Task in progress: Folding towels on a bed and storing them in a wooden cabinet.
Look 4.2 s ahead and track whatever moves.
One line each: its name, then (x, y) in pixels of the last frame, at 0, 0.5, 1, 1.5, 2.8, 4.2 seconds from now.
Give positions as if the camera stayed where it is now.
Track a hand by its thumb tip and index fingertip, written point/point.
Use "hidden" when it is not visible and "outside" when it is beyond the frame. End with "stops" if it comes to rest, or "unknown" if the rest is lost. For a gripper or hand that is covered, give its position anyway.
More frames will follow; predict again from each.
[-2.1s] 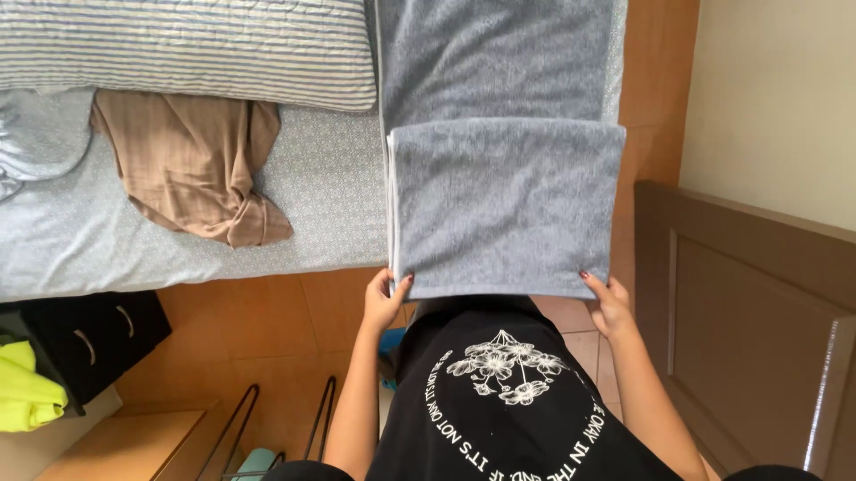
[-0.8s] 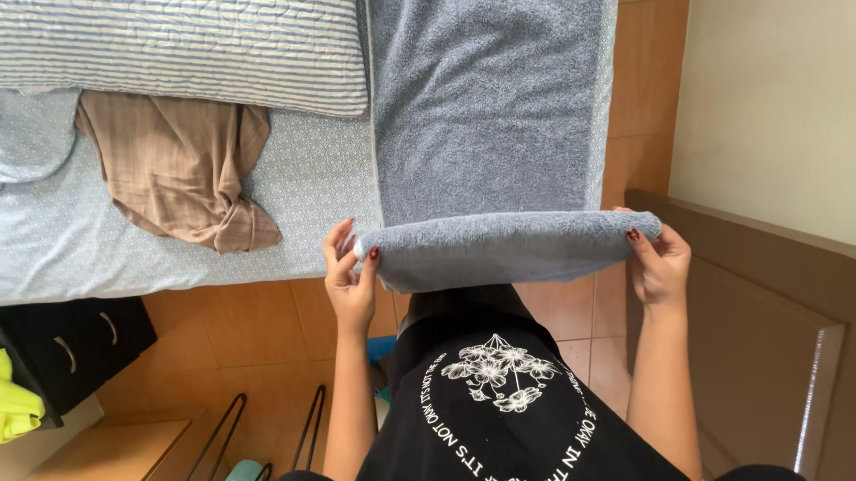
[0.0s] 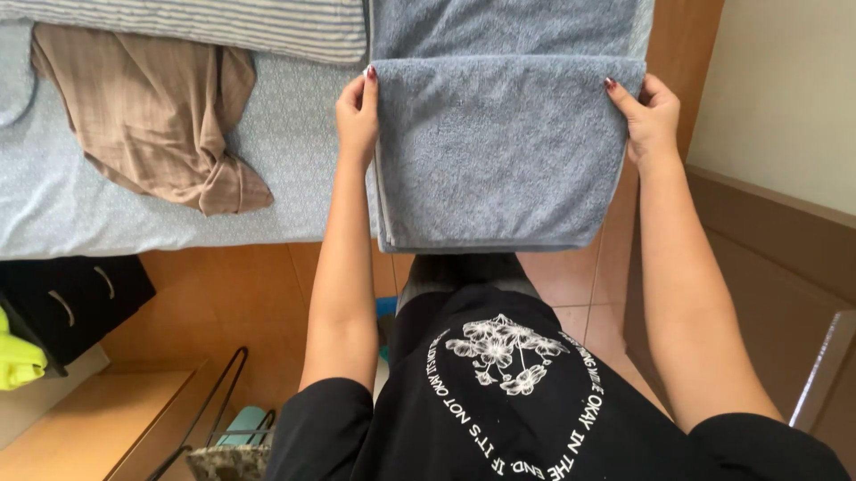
blue-gray towel: (500, 127) (502, 141) (500, 160) (500, 158) (499, 134) (680, 2)
left hand: (370, 79)/(380, 85) (400, 225)/(387, 230) (396, 241)/(393, 252) (402, 243)/(376, 235) (377, 173)/(344, 155) (267, 107)/(230, 35)
right hand: (612, 86)/(616, 76) (582, 213)/(592, 209) (582, 232)/(594, 242) (580, 232)/(586, 225) (641, 156)/(656, 133) outside

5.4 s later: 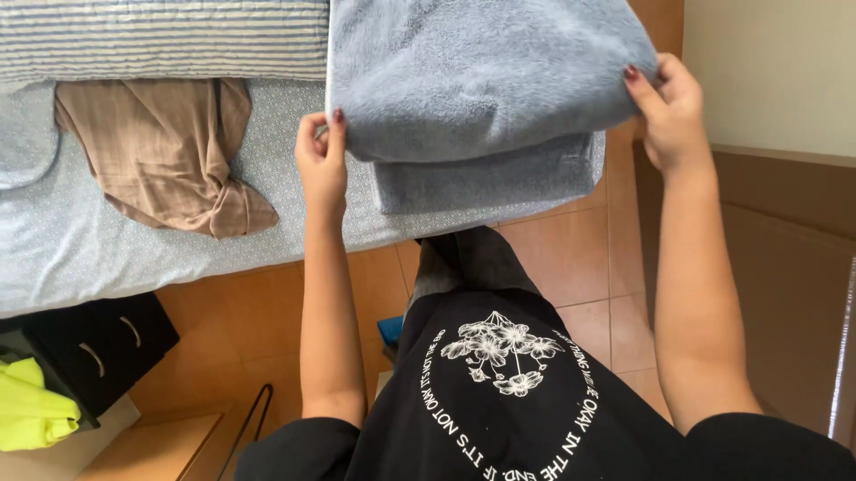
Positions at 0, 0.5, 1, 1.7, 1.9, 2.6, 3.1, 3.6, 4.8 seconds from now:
blue-gray towel: (481, 91) (483, 126) (479, 105) (480, 91) (480, 92) (478, 91) (478, 99) (478, 99) (481, 106)
left hand: (338, 120)/(340, 129) (383, 207)/(377, 200) (363, 97)/(365, 89) (381, 183)/(380, 191) (380, 187)/(377, 192) (421, 181)/(388, 143) (374, 166)/(332, 143) (368, 110)/(339, 75) (384, 185)/(384, 191)
right hand: (628, 76)/(631, 72) (587, 182)/(587, 175) (585, 60)/(587, 57) (579, 138)/(585, 130) (577, 154)/(579, 139) (544, 152)/(559, 127) (566, 140)/(610, 107) (579, 86)/(623, 41) (538, 173)/(577, 131)

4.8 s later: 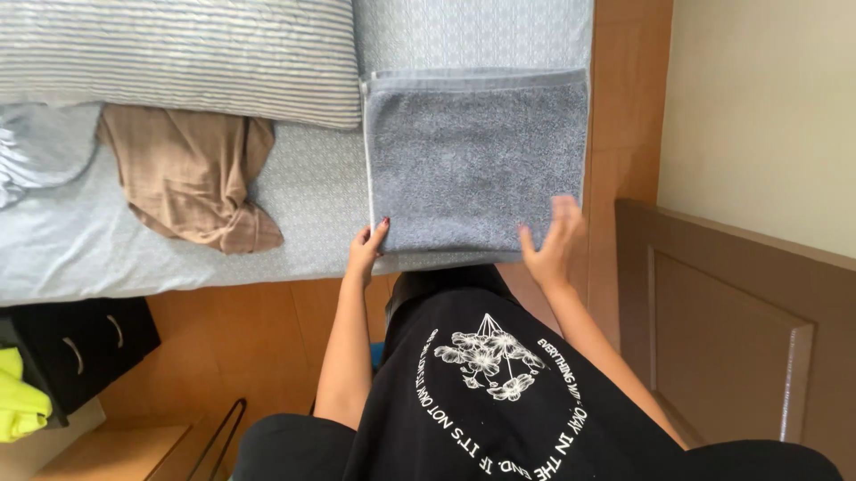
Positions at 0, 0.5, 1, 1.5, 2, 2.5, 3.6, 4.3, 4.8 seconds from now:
blue-gray towel: (477, 163) (474, 176) (431, 127) (457, 169) (453, 175) (447, 180) stops
left hand: (385, 223)/(384, 228) (394, 208)/(399, 202) (364, 258)/(414, 253) (338, 228)/(358, 222) (393, 253)/(355, 240) (368, 259)/(362, 260) (362, 265)/(337, 250) (331, 183)/(324, 179) (338, 160)/(326, 160)
right hand: (520, 230)/(554, 201) (412, 236)/(401, 187) (408, 163)/(427, 128) (546, 235)/(550, 208) (547, 221)/(569, 215) (548, 209)/(558, 211) (563, 186)/(582, 162) (513, 112)/(524, 103) (505, 96)/(524, 74)

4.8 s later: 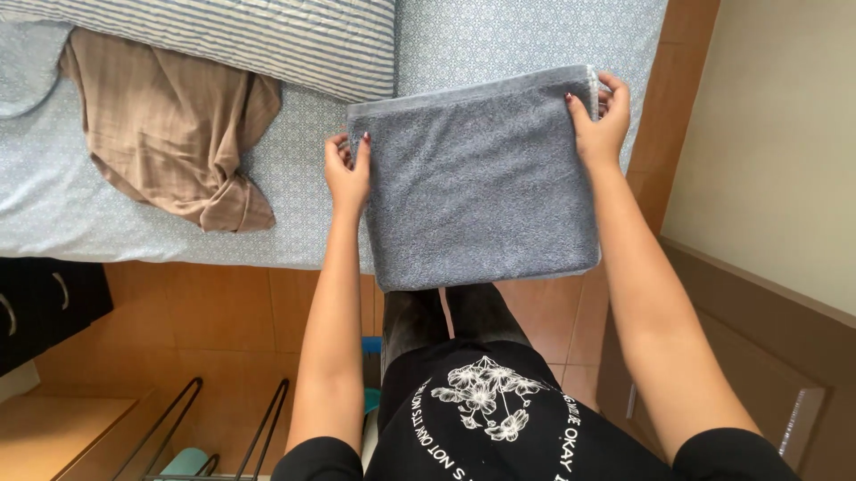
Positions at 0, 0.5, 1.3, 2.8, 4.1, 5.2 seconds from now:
left hand: (366, 142)/(350, 140) (396, 278)/(383, 273) (441, 232)/(430, 198) (314, 224)/(271, 208) (527, 258)/(524, 218) (364, 214)/(370, 208)
right hand: (570, 100)/(598, 78) (597, 222)/(602, 229) (499, 215)/(504, 185) (667, 198)/(693, 185) (594, 240)/(577, 230) (539, 276)/(522, 262)

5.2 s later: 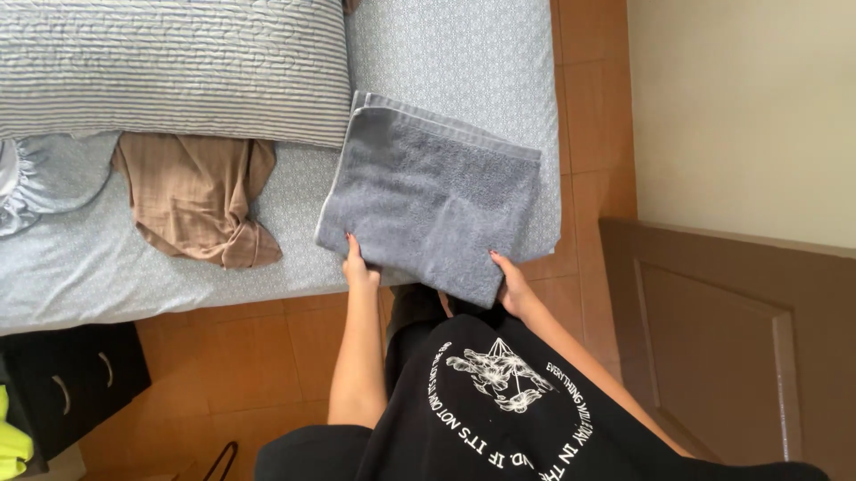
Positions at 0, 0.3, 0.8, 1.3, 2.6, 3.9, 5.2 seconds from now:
blue-gray towel: (431, 198) (430, 200) (442, 173) (459, 127) (453, 197) (433, 257) outside
left hand: (348, 233)/(354, 232) (330, 231)/(344, 227) (314, 184)/(326, 188) (335, 218)/(341, 207) (334, 202)/(307, 193) (347, 295)/(355, 285) outside
right hand: (496, 254)/(485, 251) (476, 279)/(472, 272) (539, 185)/(532, 185) (598, 178)/(583, 170) (574, 172)/(592, 157) (516, 233)/(510, 224) (86, 396)/(92, 394)

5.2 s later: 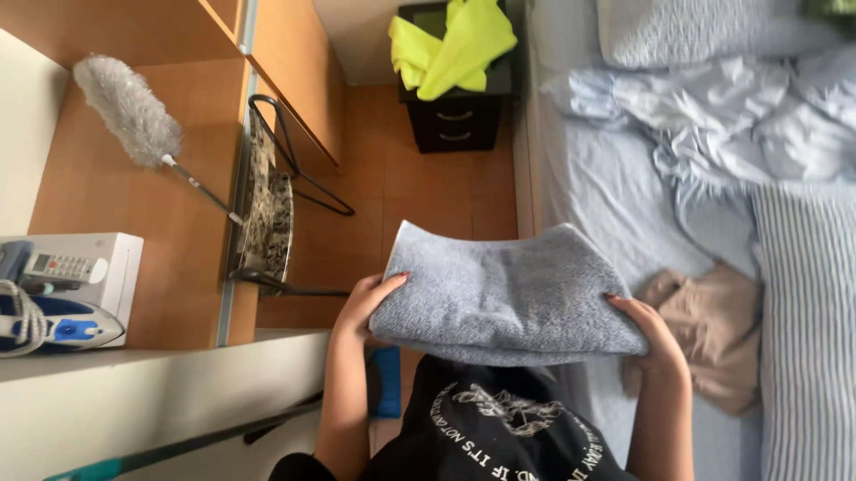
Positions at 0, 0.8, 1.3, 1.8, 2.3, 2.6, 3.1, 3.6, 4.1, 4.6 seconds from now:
blue-gray towel: (502, 294) (426, 49) outside outside outside outside outside outside outside outside
left hand: (402, 277)/(410, 278) (330, 53)/(340, 58) outside outside outside outside outside/(124, 7) outside outside/(114, 2) outside
right hand: (621, 307)/(608, 297) (527, 12)/(516, 21) outside outside outside outside outside outside outside outside

